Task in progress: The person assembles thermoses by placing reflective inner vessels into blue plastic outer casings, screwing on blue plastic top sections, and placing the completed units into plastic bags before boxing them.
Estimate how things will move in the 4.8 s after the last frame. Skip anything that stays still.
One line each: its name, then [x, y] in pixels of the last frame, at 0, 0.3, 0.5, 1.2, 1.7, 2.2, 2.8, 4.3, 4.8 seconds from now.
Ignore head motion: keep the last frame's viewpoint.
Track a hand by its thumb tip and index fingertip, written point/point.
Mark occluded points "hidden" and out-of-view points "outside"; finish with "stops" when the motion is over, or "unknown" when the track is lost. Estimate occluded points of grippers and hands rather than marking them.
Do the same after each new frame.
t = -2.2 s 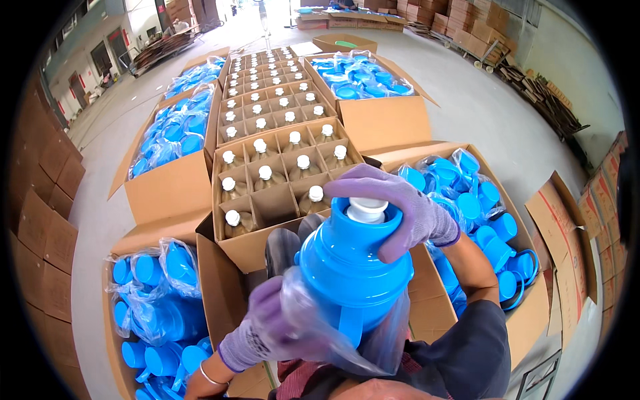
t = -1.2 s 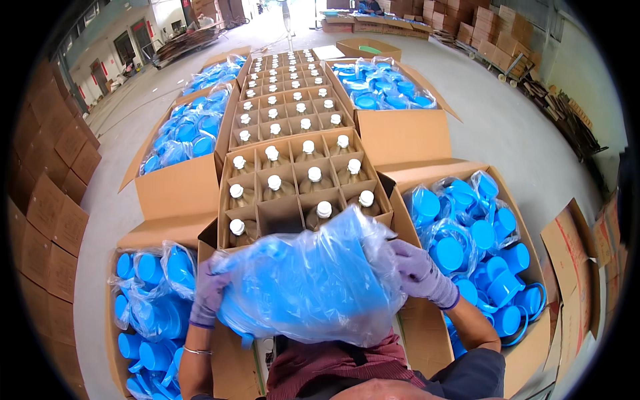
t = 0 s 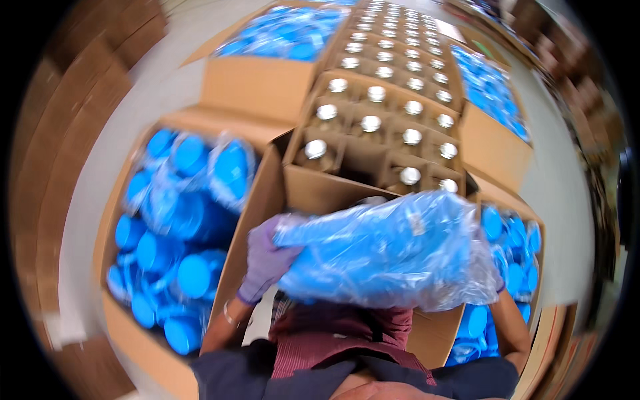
blue thermos with white stopper in plastic bag: [380, 255] [219, 206] [180, 259] [203, 227] [211, 241] stops
blue thermos casing with handle in plastic bag: [200, 220] [200, 220] [200, 220] [200, 220] [181, 220] [95, 190] [360, 274] [359, 277] [369, 287]
blue thermos top section: hidden hidden hidden hidden hidden hidden [363, 207] [389, 195] [401, 203]
blue plastic cup lid: [163, 208] hidden hidden hidden [160, 217] [207, 204] [369, 167] [195, 226] [199, 231]
left hand: [305, 239]/[301, 223] [211, 274]/[204, 258] [195, 308]/[172, 281] [173, 240]/[192, 233] [163, 202]/[149, 192] unknown
right hand: [456, 239]/[453, 223] [316, 296]/[301, 262] [250, 342]/[202, 323] [204, 228]/[199, 186] [265, 237]/[257, 220] [244, 212]/[240, 169] [368, 304]/[388, 247] [414, 168]/[408, 152] [415, 227]/[394, 218]

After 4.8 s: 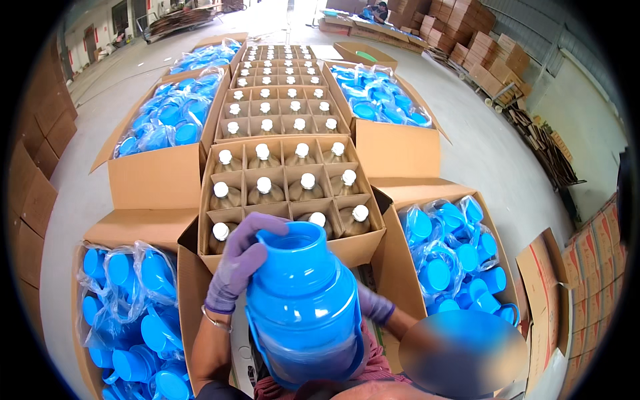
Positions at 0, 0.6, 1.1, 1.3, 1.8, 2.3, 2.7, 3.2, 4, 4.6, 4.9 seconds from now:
blue thermos casing with handle in plastic bag: [308, 345] [293, 325] [293, 325] [288, 324] [287, 333] [294, 342] [295, 318] stops
blue thermos top section: [298, 268] [282, 255] [282, 255] [275, 256] [257, 259] [244, 260] [153, 225] [163, 239] [256, 133] [282, 158] [281, 161]
silver inner vessel with white stopper: [223, 239] [223, 239] [223, 239] [223, 239] [223, 239] [223, 239] [225, 237] [226, 179] [281, 179] [277, 161] [279, 167]
left hand: [271, 248]/[285, 231] [253, 222]/[251, 209] [224, 236]/[233, 225] [239, 230]/[249, 219] [227, 233]/[234, 220] [213, 239]/[208, 210] [156, 232]/[146, 235] [153, 245]/[151, 258] [236, 126]/[211, 106] [285, 167]/[263, 114] [289, 174]/[260, 115]
right hand: [335, 272]/[314, 269] [296, 218]/[294, 196] [295, 219]/[299, 191] [265, 235]/[265, 199] [257, 241]/[252, 200] [249, 220]/[245, 211] [218, 236]/[212, 216] [240, 152]/[247, 122] [304, 122]/[307, 101] [338, 115]/[313, 108] [311, 137]/[297, 127]

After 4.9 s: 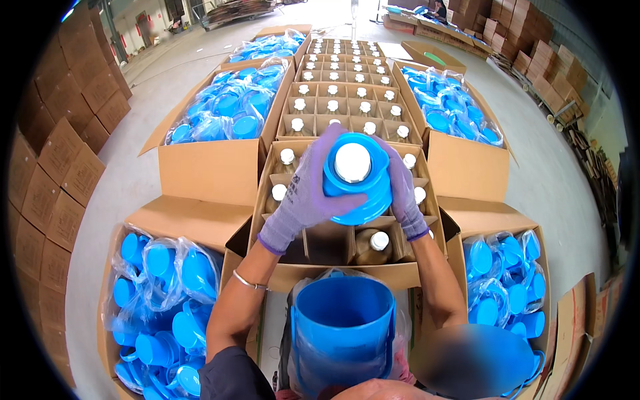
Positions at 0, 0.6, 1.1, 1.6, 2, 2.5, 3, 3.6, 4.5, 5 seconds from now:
blue thermos casing with handle in plastic bag: [343, 330] [343, 330] [343, 330] [343, 330] [343, 330] [342, 364] [354, 373] [383, 371] [375, 381] [372, 380]
blue thermos top section: [355, 182] [350, 129] [332, 120] [349, 267] [351, 280] [347, 289] [393, 330] [458, 362] [443, 394] [425, 377]
silver inner vessel with white stopper: [352, 190] [378, 219] [348, 246] [350, 309] [349, 329] [346, 252] [400, 272] hidden hidden hidden
left hand: [363, 200]/[334, 126] [337, 195]/[292, 93] [277, 164]/[273, 125] [324, 301]/[312, 252] [307, 262]/[321, 264] [320, 279]/[320, 253] [349, 302]/[354, 283] outside outside/[360, 390] outside
right hand: [391, 157]/[374, 140] [402, 121]/[387, 90] [378, 160]/[371, 119] [392, 260]/[366, 254] [384, 274]/[380, 249] [353, 255]/[346, 241] [420, 326]/[404, 264] [471, 355]/[468, 294] [452, 381]/[449, 337] [421, 357]/[424, 311]

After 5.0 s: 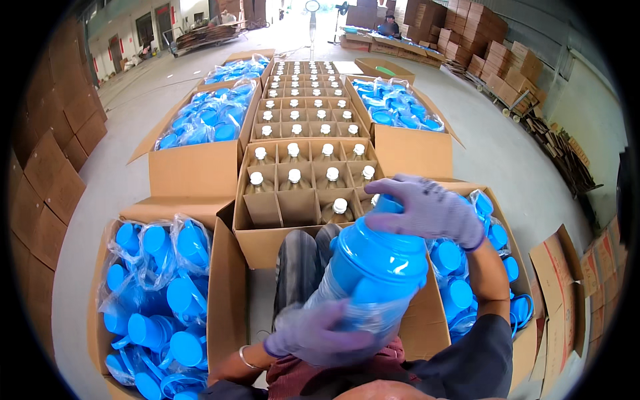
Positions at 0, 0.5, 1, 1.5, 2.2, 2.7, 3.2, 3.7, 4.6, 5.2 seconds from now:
blue thermos casing with handle in plastic bag: [355, 312] [349, 316] [349, 316] [356, 268] [351, 270] [340, 261] [246, 219] [138, 318] [161, 306] [168, 297]
blue thermos top section: [384, 245] [369, 253] [363, 245] [270, 276] [279, 292] [266, 290] [239, 309] outside [138, 285] [157, 289]
left hand: [342, 329]/[351, 313] [330, 344]/[342, 313] [378, 310]/[407, 297] [261, 240]/[254, 222] [275, 270]/[268, 264] [273, 254]/[267, 249] [215, 313]/[206, 305] [178, 385]/[180, 377] [161, 315]/[161, 304] [137, 267]/[116, 268]
right hand: [371, 219]/[365, 194] [363, 236]/[349, 205] [354, 235]/[337, 208] [416, 240]/[415, 232] [403, 238]/[397, 227] [400, 242]/[393, 231] [354, 197]/[350, 173] [162, 304]/[158, 300] [144, 291]/[123, 263] [200, 310]/[185, 291]

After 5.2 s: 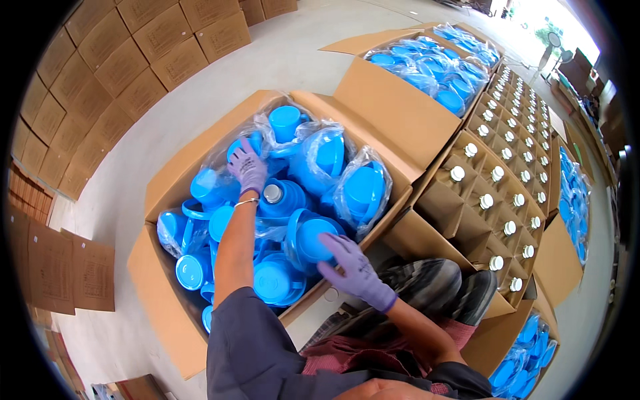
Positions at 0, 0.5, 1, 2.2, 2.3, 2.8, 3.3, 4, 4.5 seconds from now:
blue thermos casing with handle in plastic bag: [250, 168] [255, 122] [486, 300] [448, 328] [443, 330] [432, 324] [419, 320] stops
blue thermos top section: hidden hidden hidden [498, 290] [489, 286] [486, 265] [485, 277] stops
blue plastic cup lid: [243, 152] hidden hidden [499, 244] [487, 240] [261, 186] [280, 194] stops
left hand: [268, 155]/[242, 140] outside unknown
right hand: [322, 265]/[321, 236] [387, 241]/[401, 201] [487, 297]/[522, 264] [508, 244]/[507, 213] [499, 235]/[494, 208] [506, 259]/[489, 254] [542, 271]/[529, 248] [523, 264]/[527, 247] [519, 263]/[532, 238]

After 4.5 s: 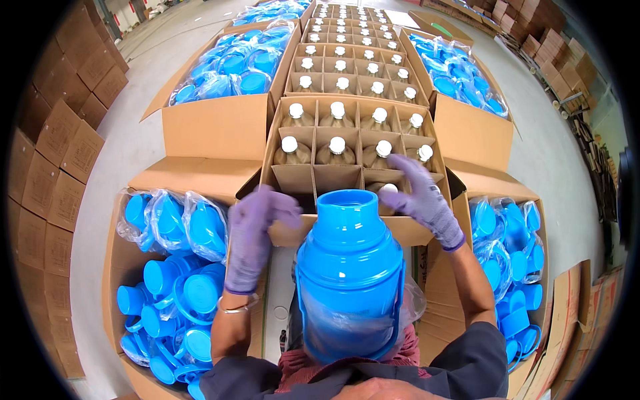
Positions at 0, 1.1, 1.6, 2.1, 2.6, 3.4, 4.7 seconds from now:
blue thermos top section: [349, 235] [290, 172] [282, 176] [318, 68] [371, 103] [372, 101] [351, 151]
silver inner vessel with white stopper: [337, 153] [334, 154] [375, 108] [372, 112] [373, 129] [375, 153] [363, 222]
left hand: [278, 195]/[293, 187] [302, 194]/[289, 185] [286, 190]/[272, 188] [279, 66]/[270, 50] [386, 102]/[353, 48] [363, 151]/[330, 69] [326, 192]/[313, 158]
right hand: [378, 198]/[386, 155] [328, 162]/[329, 141] [380, 82]/[390, 54] [369, 87]/[388, 53] [419, 85]/[400, 72] [407, 90]/[402, 66] [396, 146]/[366, 156]

